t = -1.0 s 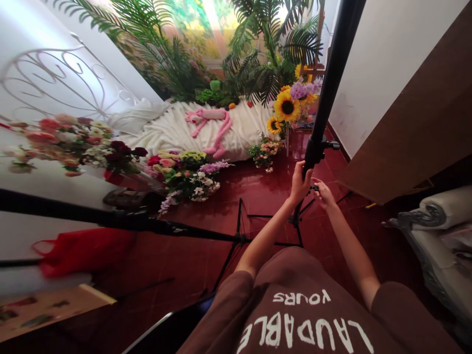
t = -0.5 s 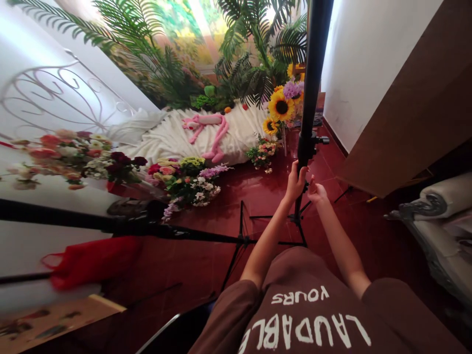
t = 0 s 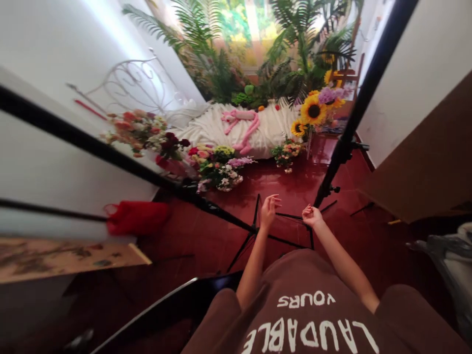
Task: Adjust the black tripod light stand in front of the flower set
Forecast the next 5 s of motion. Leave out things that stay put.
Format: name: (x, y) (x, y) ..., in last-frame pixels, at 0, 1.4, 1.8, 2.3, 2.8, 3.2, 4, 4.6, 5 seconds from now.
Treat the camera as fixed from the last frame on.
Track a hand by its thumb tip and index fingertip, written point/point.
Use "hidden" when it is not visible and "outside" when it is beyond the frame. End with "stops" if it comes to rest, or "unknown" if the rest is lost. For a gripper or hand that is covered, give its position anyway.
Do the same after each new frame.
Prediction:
black tripod light stand: (188, 196) (173, 193) (163, 186) (118, 160) (120, 159) (121, 159) (136, 168) stops
left hand: (273, 198)/(277, 197) (184, 203)/(192, 198) (174, 198)/(185, 195) (118, 178)/(145, 176) (122, 177)/(147, 173) (128, 180)/(152, 174) (196, 213)/(202, 206) (286, 205)/(288, 207) (328, 179)/(330, 180)
right hand: (306, 207)/(310, 206) (204, 214)/(207, 212) (202, 214)/(209, 211) (201, 216)/(207, 214) (209, 203)/(205, 219) (205, 215)/(209, 210) (266, 207)/(266, 208) (339, 203)/(336, 204) (348, 207)/(343, 211)

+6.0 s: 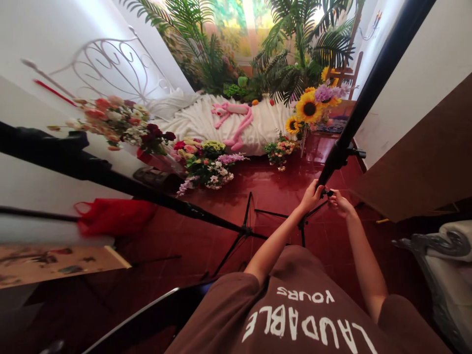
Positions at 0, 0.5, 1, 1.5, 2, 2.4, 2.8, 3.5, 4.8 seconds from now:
black tripod light stand: (336, 158) (335, 158) (334, 157) (332, 165) (326, 175) (324, 177) (324, 178) (323, 187) (323, 187)
black tripod light stand: (96, 170) (96, 170) (96, 170) (96, 170) (96, 170) (96, 170) (96, 170) (96, 170) (77, 156)
left hand: (323, 185)/(325, 188) (323, 185)/(324, 187) (323, 185)/(325, 187) (321, 191)/(321, 184) (320, 192)/(320, 184) (321, 192)/(320, 185) (321, 192)/(321, 185) (310, 190)/(312, 186) (147, 203)/(177, 202)

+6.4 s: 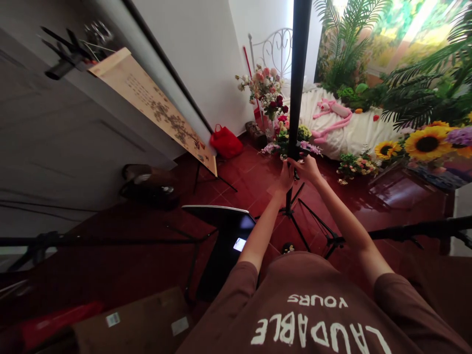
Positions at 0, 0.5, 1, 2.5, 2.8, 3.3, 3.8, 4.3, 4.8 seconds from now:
black tripod light stand: (398, 234) (398, 234) (398, 234) (423, 226) (421, 226) (420, 225) (424, 221) (452, 212) (453, 212)
right hand: (289, 159)/(294, 156) (295, 179)/(300, 170) (295, 174)/(298, 176) (421, 246)/(418, 255) (424, 239)/(413, 244) (414, 244)/(415, 239) (419, 246)/(420, 239) (425, 248)/(424, 239) (427, 239)/(428, 237)

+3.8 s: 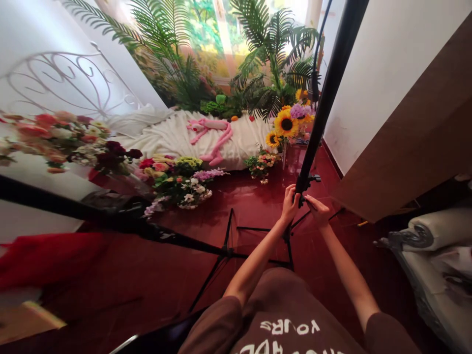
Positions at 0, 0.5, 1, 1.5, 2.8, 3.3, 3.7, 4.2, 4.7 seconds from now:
black tripod light stand: (303, 182) (307, 168) (308, 167) (309, 167) (299, 195) stops
black tripod light stand: (133, 224) (133, 224) (133, 224) (133, 224) (133, 224) (123, 225) (110, 223) (31, 201) (51, 199)
left hand: (299, 193)/(301, 191) (303, 179)/(304, 180) (303, 179)/(305, 180) (303, 180)/(307, 181) (124, 245)/(134, 241) (126, 236)/(142, 227) (115, 233)/(135, 226) (23, 220)/(72, 205) (37, 223)/(83, 217)
right hand: (308, 204)/(306, 199) (309, 204)/(306, 197) (309, 194)/(310, 192) (307, 202)/(308, 198) (218, 234)/(217, 235) (144, 242)/(164, 244) (158, 248)/(160, 245) (152, 244)/(169, 242) (160, 238)/(164, 243)

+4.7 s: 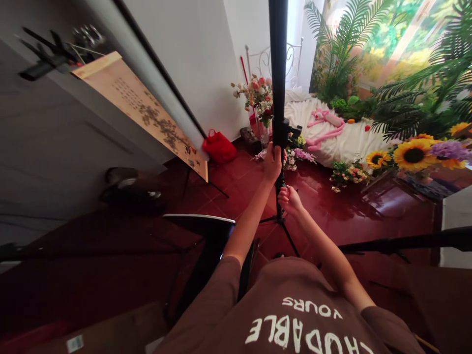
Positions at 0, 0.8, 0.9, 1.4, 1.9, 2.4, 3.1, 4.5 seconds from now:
black tripod light stand: (398, 244) (398, 244) (398, 244) (398, 244) (398, 244) (445, 228) (440, 227) (411, 237)
left hand: (278, 146)/(282, 152) (280, 159)/(283, 159) (282, 164)/(283, 162) (290, 216)/(288, 215) (365, 227)/(365, 231) (409, 245)/(406, 245) (409, 247)/(407, 245) (400, 249)/(402, 242)
right hand: (284, 185)/(286, 191) (286, 190)/(284, 186) (291, 193)/(287, 191) (327, 231)/(323, 230) (386, 259)/(381, 264) (412, 254)/(408, 263) (408, 262)/(407, 254) (413, 268)/(427, 263)

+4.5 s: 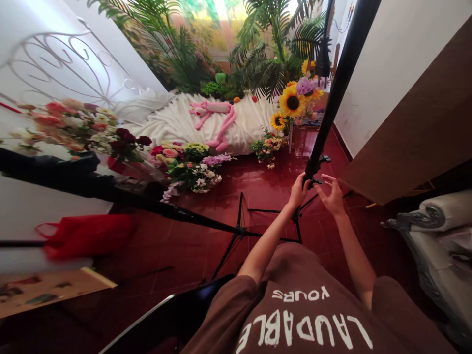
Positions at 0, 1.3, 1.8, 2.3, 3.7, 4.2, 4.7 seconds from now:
black tripod light stand: (312, 165) (311, 176) stops
black tripod light stand: (92, 185) (92, 185) (92, 185) (84, 175) (134, 190) (153, 195) (157, 197)
left hand: (309, 180)/(309, 173) (275, 178)/(274, 173) (130, 211)/(133, 208) (134, 208)/(160, 205) (157, 210)/(164, 205) (162, 209)/(164, 203) (159, 211)/(168, 206)
right hand: (318, 187)/(322, 177) (309, 191)/(309, 194) (245, 212)/(243, 215) (179, 212)/(193, 220) (93, 215)/(120, 204) (123, 220)/(141, 205) (173, 218)/(185, 212)

